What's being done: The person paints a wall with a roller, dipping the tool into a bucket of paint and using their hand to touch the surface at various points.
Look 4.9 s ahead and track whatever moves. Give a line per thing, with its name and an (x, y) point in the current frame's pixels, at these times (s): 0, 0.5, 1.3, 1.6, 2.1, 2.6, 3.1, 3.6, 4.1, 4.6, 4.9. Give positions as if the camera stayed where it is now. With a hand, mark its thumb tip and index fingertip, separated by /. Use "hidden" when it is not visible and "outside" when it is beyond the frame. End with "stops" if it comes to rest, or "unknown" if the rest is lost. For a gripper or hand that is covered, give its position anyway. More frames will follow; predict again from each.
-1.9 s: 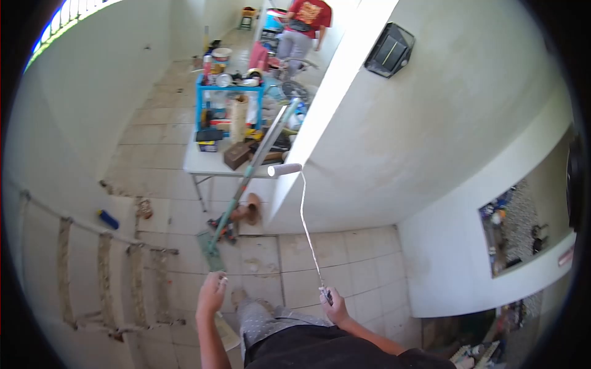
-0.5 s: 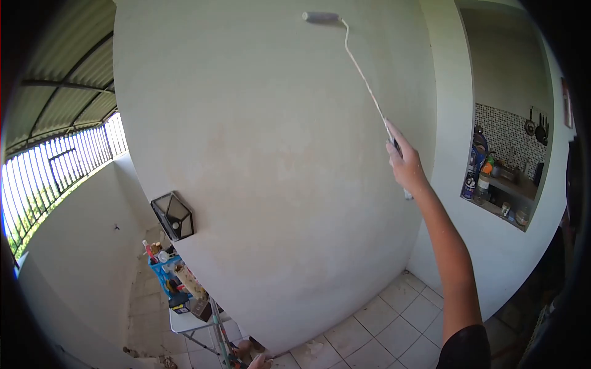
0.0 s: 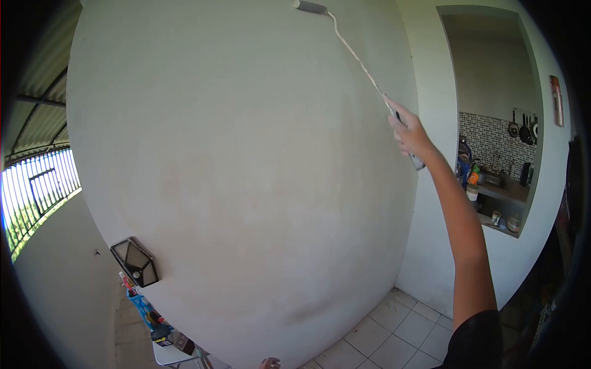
long-handled paint roller: (363, 67) (390, 139) (393, 167) (397, 78) (397, 174) (388, 101) (389, 162) (374, 168) (359, 155) (352, 237) (336, 170)
left hand: (278, 365)/(277, 361) (320, 357)/(319, 353) (322, 358)/(322, 354) (319, 283)/(318, 277) (314, 293)/(316, 285) (335, 261)/(338, 252) (325, 278)/(327, 269) (353, 264)/(352, 252) (348, 266)/(345, 252) (372, 259)/(364, 243) (356, 192)/(354, 173)
right hand: (392, 122)/(386, 102) (434, 184)/(424, 161) (453, 227)/(442, 205) (452, 129)/(434, 106) (460, 228)/(445, 206) (454, 154)/(436, 128) (445, 224)/(431, 199) (429, 236)/(417, 209) (403, 228)/(393, 196) (399, 307)/(392, 282) (377, 266)/(372, 238)

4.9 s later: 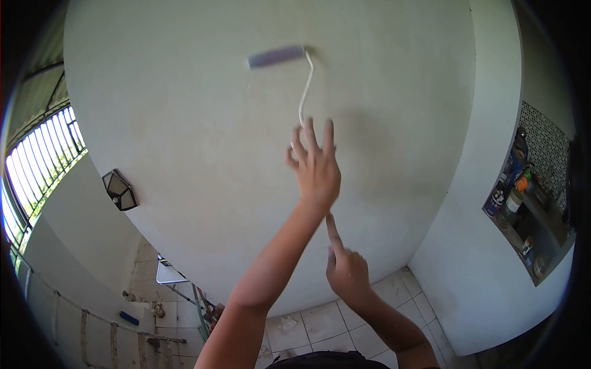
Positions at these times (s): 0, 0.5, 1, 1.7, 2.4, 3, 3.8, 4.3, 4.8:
long-handled paint roller: (302, 115) (313, 193) (334, 195) (311, 92) (327, 56) (367, 50) (358, 22) (368, 74) (381, 57)
left hand: (330, 149)/(328, 123) (325, 227)/(334, 205) (351, 228)/(369, 212) (305, 42)/(323, 25) (335, 102)/(340, 63) (374, 68)/(374, 38) (369, 42)/(365, 11) (385, 92)/(378, 64) (391, 78)/(389, 49)
right hand: (333, 252)/(335, 216) (330, 304)/(334, 272) (347, 307)/(344, 305) (314, 147)/(310, 168) (354, 198)/(356, 221) (382, 167)/(389, 197) (362, 130)/(365, 163) (385, 175)/(386, 204) (405, 164)/(406, 195)

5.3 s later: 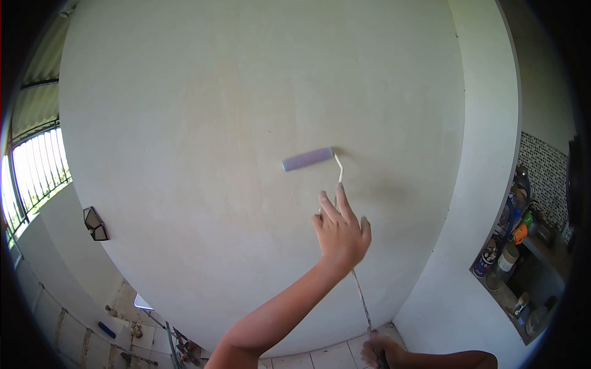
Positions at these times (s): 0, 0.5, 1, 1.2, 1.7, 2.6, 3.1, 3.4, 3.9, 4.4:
long-handled paint roller: (355, 275) (341, 208) (332, 203) (324, 212) (291, 257) (301, 281) (300, 265) (257, 175) (262, 165) (240, 60)
left hand: (360, 221)/(337, 186) (342, 144)/(324, 105) (334, 140)/(320, 99) (323, 146)/(310, 114) (306, 192)/(290, 168) (312, 225)/(296, 206) (311, 210)/(293, 189) (279, 95)/(259, 56) (291, 199)/(264, 166) (277, 96)/(254, 65)
right hand: (373, 334)/(376, 355) (362, 279)/(368, 307) (355, 278)/(359, 307) (342, 289)/(346, 315) (298, 310)/(302, 329) (308, 319)/(311, 334) (308, 306)/(313, 323) (266, 245)/(271, 274) (282, 276)/(284, 300) (253, 182)/(260, 210)

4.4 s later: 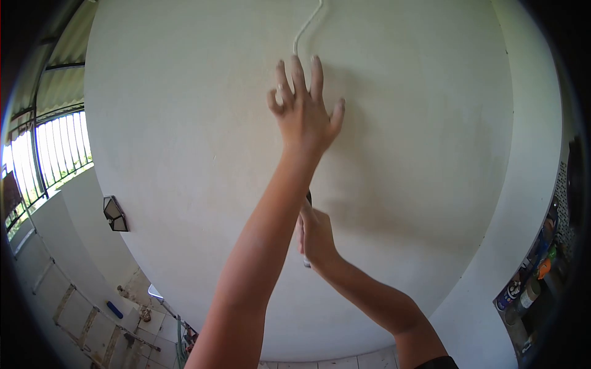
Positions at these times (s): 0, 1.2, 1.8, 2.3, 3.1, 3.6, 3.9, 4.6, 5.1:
long-handled paint roller: (296, 51) (399, 220) (358, 228) (313, 86) (304, 62) (367, 201) (385, 262) (439, 138) (409, 81)
left hand: (338, 99)/(314, 60) (278, 306)/(257, 284) (210, 312)/(217, 310) (232, 344)/(240, 340) (222, 348)/(229, 345) (222, 358)/(228, 354) (240, 356)/(244, 353) (254, 358)/(257, 355) (311, 357)/(314, 353)
right hand: (301, 197)/(305, 229) (367, 365)/(383, 332) (364, 355)/(376, 325) (336, 203)/(345, 151) (348, 196)/(337, 112) (378, 328)/(383, 288) outside/(409, 351) unknown

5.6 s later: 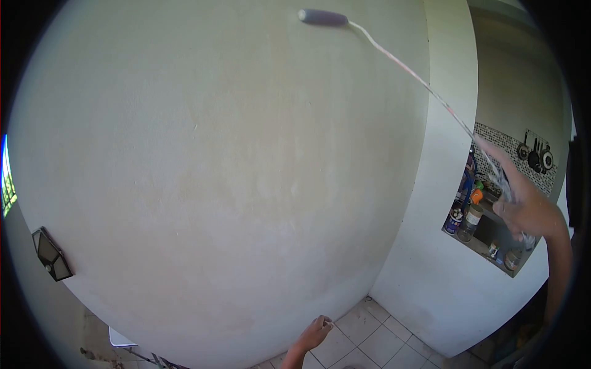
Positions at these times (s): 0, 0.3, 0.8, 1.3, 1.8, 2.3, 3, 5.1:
long-handled paint roller: (428, 88) (417, 133) (432, 107) (435, 85) (440, 36) (344, 78) (312, 228) (290, 339)
left hand: (332, 324)/(328, 322) (323, 306)/(326, 307) (360, 275)/(359, 273) (357, 287)/(356, 285) (337, 302)/(336, 300) (291, 336)/(293, 335) (267, 360)/(275, 358) outside
right hand: (507, 211)/(485, 143) (501, 239)/(481, 185) (526, 222)/(501, 160) (507, 203)/(484, 134) (457, 85)/(434, 20) (366, 184)/(364, 120) (333, 328)/(337, 297) outside/(311, 366)

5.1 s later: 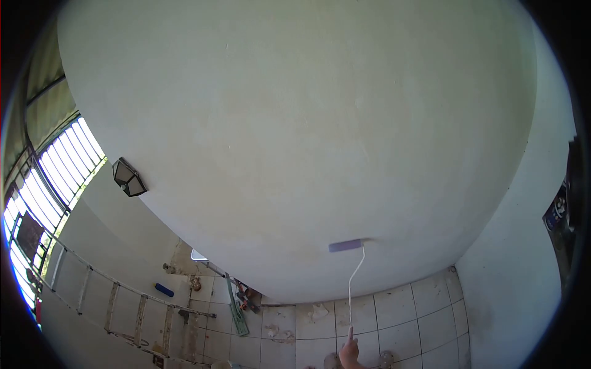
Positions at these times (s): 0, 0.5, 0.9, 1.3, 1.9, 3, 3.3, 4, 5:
long-handled paint roller: (350, 286) (336, 146) (339, 285) (341, 164) (317, 288) (334, 296) (328, 309) (349, 299) (324, 258)
left hand: (312, 368)/(318, 367) (285, 325)/(292, 324) (280, 325)/(286, 323) (250, 327)/(258, 322) (266, 335)/(274, 333) (267, 344)/(276, 343) (275, 337)/(285, 334) (309, 342)/(314, 341) (273, 332)/(281, 331)
right hand: (345, 339)/(354, 322) (339, 248)/(348, 222) (328, 333)/(339, 315) (314, 255)/(331, 231) (310, 344)/(318, 326) (340, 357)/(342, 340) (323, 364)/(332, 347) (337, 356)/(344, 341) (326, 332)/(321, 313)

